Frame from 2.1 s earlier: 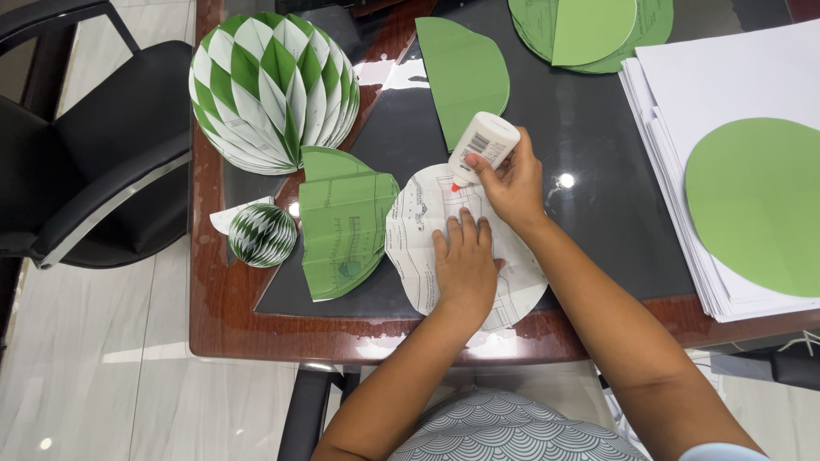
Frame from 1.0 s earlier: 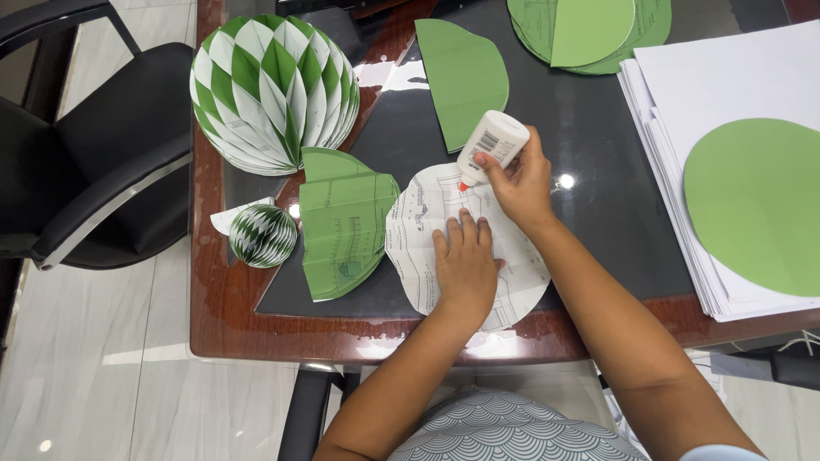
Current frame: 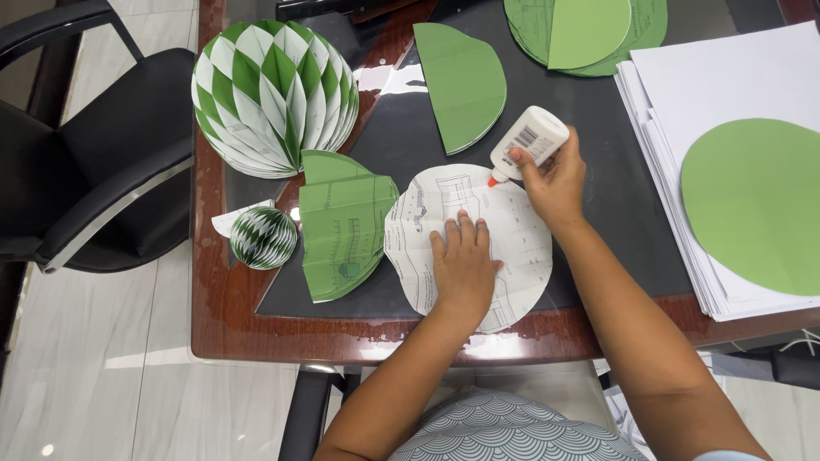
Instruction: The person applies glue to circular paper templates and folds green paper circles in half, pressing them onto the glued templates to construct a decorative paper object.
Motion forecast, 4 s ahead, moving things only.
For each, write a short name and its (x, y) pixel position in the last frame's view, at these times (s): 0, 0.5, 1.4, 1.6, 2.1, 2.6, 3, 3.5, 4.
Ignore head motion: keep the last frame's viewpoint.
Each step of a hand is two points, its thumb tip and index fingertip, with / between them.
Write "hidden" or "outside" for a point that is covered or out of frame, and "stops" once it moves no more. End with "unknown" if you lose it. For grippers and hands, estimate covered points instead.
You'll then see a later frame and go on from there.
white glue bottle with orange tip: (529, 143) (548, 141) (549, 187) (521, 197) (506, 198) (501, 202) (508, 201) (526, 199) (549, 197)
left hand: (500, 262)/(479, 219) (500, 262)/(479, 219) (520, 316)/(496, 273) (520, 313)/(487, 272) (523, 320)/(486, 273) stops
right hand: (512, 149)/(539, 133) (530, 145)/(558, 129) (546, 191)/(559, 175) (512, 205)/(533, 182) (494, 206)/(515, 185) (491, 210)/(511, 187) (495, 210)/(515, 187) (513, 207)/(534, 189) (533, 206)/(556, 189)

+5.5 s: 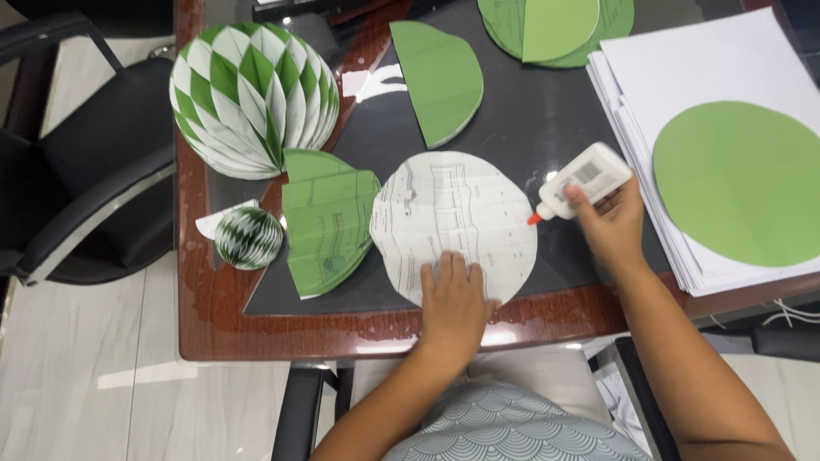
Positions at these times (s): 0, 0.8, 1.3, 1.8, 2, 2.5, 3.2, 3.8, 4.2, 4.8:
white glue bottle with orange tip: (583, 181) (507, 234) (491, 245) (489, 246) (493, 245) (514, 244) (551, 247) (566, 246) (604, 185) (580, 160)
green and white paper circle with building drawing: (454, 232) (454, 232) (454, 232) (454, 232) (454, 232) (454, 232) (454, 232) (454, 232) (466, 236) (492, 240)
left hand: (498, 302)/(472, 262) (457, 307)/(456, 273) (459, 315)/(456, 271) (459, 316)/(457, 269) (459, 316)/(456, 271) (460, 317)/(457, 267) (460, 317)/(457, 269) (462, 317)/(458, 269) (444, 266)/(407, 223) (456, 241)/(467, 223)
right hand: (567, 188)/(596, 169) (500, 241)/(514, 215) (480, 256)/(495, 226) (477, 258)/(493, 229) (482, 258)/(497, 229) (504, 257)/(521, 228) (540, 258)/(561, 233) (552, 257)/(576, 232) (612, 183)/(587, 179) (612, 184)/(562, 195)

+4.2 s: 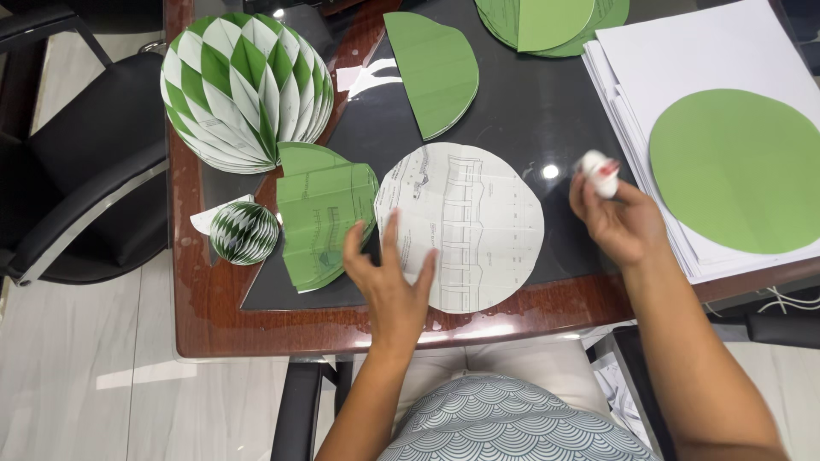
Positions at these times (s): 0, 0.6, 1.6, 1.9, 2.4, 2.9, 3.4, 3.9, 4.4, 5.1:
white glue bottle with orange tip: (598, 174) (573, 149) (535, 125) stops
green and white paper circle with building drawing: (459, 227) (486, 232) stops
left hand: (439, 258)/(401, 216) (451, 233)/(461, 215) (460, 239)/(461, 225) (453, 239)/(459, 219) (454, 238)/(439, 190) (452, 238)/(444, 200) (450, 238)/(458, 224) (450, 239)/(455, 224) (450, 238)/(455, 224) (461, 248)/(457, 222)
right hand: (606, 172)/(581, 169) (605, 173)/(556, 186) (518, 146)/(536, 112) (511, 163)/(555, 107) (456, 236)/(464, 230) (508, 236)/(518, 230) (520, 217)/(495, 202) (469, 214)/(447, 181) (526, 211)/(495, 181) (456, 264)/(473, 251)

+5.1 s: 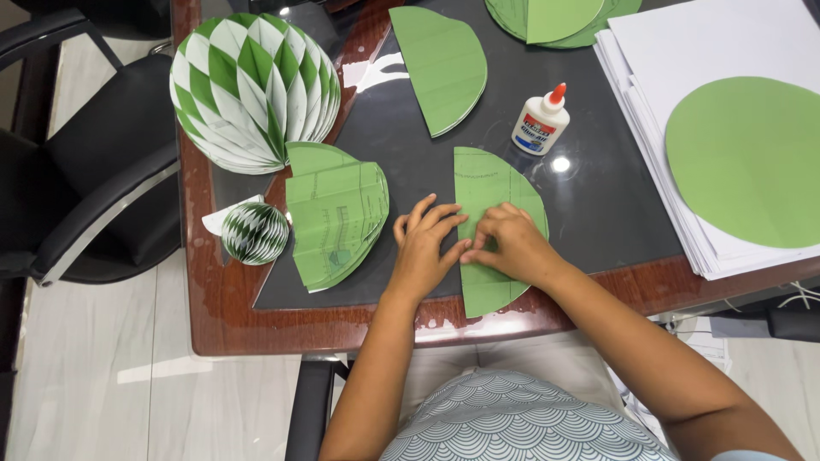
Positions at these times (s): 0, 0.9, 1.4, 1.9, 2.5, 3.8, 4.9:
green and white paper circle with building drawing: (498, 230) (498, 230) (508, 237) (451, 66) (455, 84) (449, 74) (449, 74)
green and white paper circle with blue print: (333, 223) (333, 223) (333, 223) (333, 223) (333, 223) (379, 209) (475, 229)
left hand: (469, 246)/(464, 220) (472, 248)/(466, 221) (488, 228)/(461, 200) (408, 52)/(397, 43) (426, 65)/(407, 51) (334, 205)/(323, 190) (521, 223)/(460, 176)
right hand: (464, 261)/(481, 248) (522, 296)/(543, 275) (528, 215)/(547, 185) (511, 216)/(516, 195) (477, 202)/(474, 193) (459, 215)/(457, 178) (520, 219)/(535, 198)

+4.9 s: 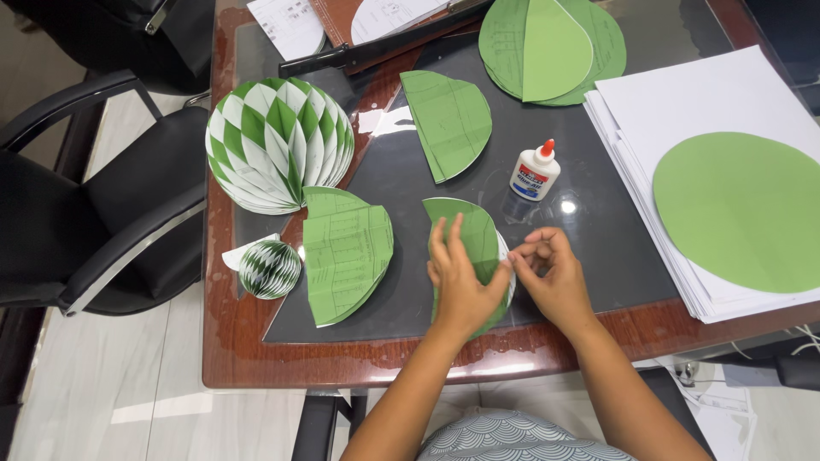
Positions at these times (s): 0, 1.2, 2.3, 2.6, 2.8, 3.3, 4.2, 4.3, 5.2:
white glue bottle with orange tip: (534, 173) (512, 165) (468, 177) (465, 177) (462, 178) (463, 179) (490, 173) (494, 174) (524, 174)
left hand: (512, 261)/(456, 216) (508, 316)/(492, 263) (513, 288)/(488, 247) (514, 290)/(475, 252) stops
right hand: (513, 257)/(527, 238) (525, 164)/(511, 160) (463, 183)/(482, 160) (460, 184)/(477, 161) (459, 185)/(475, 162) (458, 186)/(475, 163) (485, 180)/(505, 159) (488, 180)/(509, 158) (516, 177)/(538, 158)

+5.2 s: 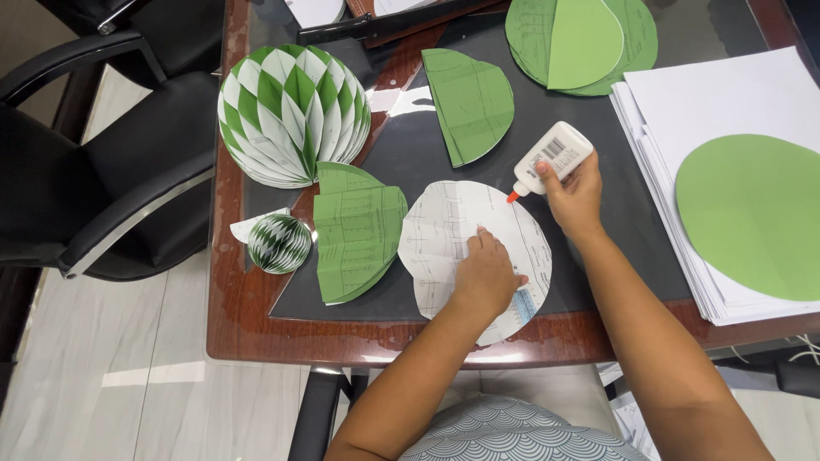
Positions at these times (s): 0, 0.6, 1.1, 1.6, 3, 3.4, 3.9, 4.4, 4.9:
white glue bottle with orange tip: (552, 159) (589, 166) (522, 197) (499, 206) (545, 205) (570, 204) (591, 205) (609, 216) (521, 257)
left hand: (527, 282)/(492, 240) (540, 306)/(518, 258) (553, 328)/(502, 271) (547, 331)/(502, 273) (547, 332)/(501, 276) (548, 332)/(501, 276) (547, 334)/(501, 276) (475, 306)/(483, 287) (511, 397)/(500, 339)
right hand: (540, 163)/(564, 144) (602, 163)/(584, 156) (513, 205)/(529, 185) (484, 217)/(505, 188) (531, 216)/(555, 188) (555, 214)/(581, 190) (575, 215)/(602, 191) (610, 215)/(599, 206) (510, 269)/(527, 241)

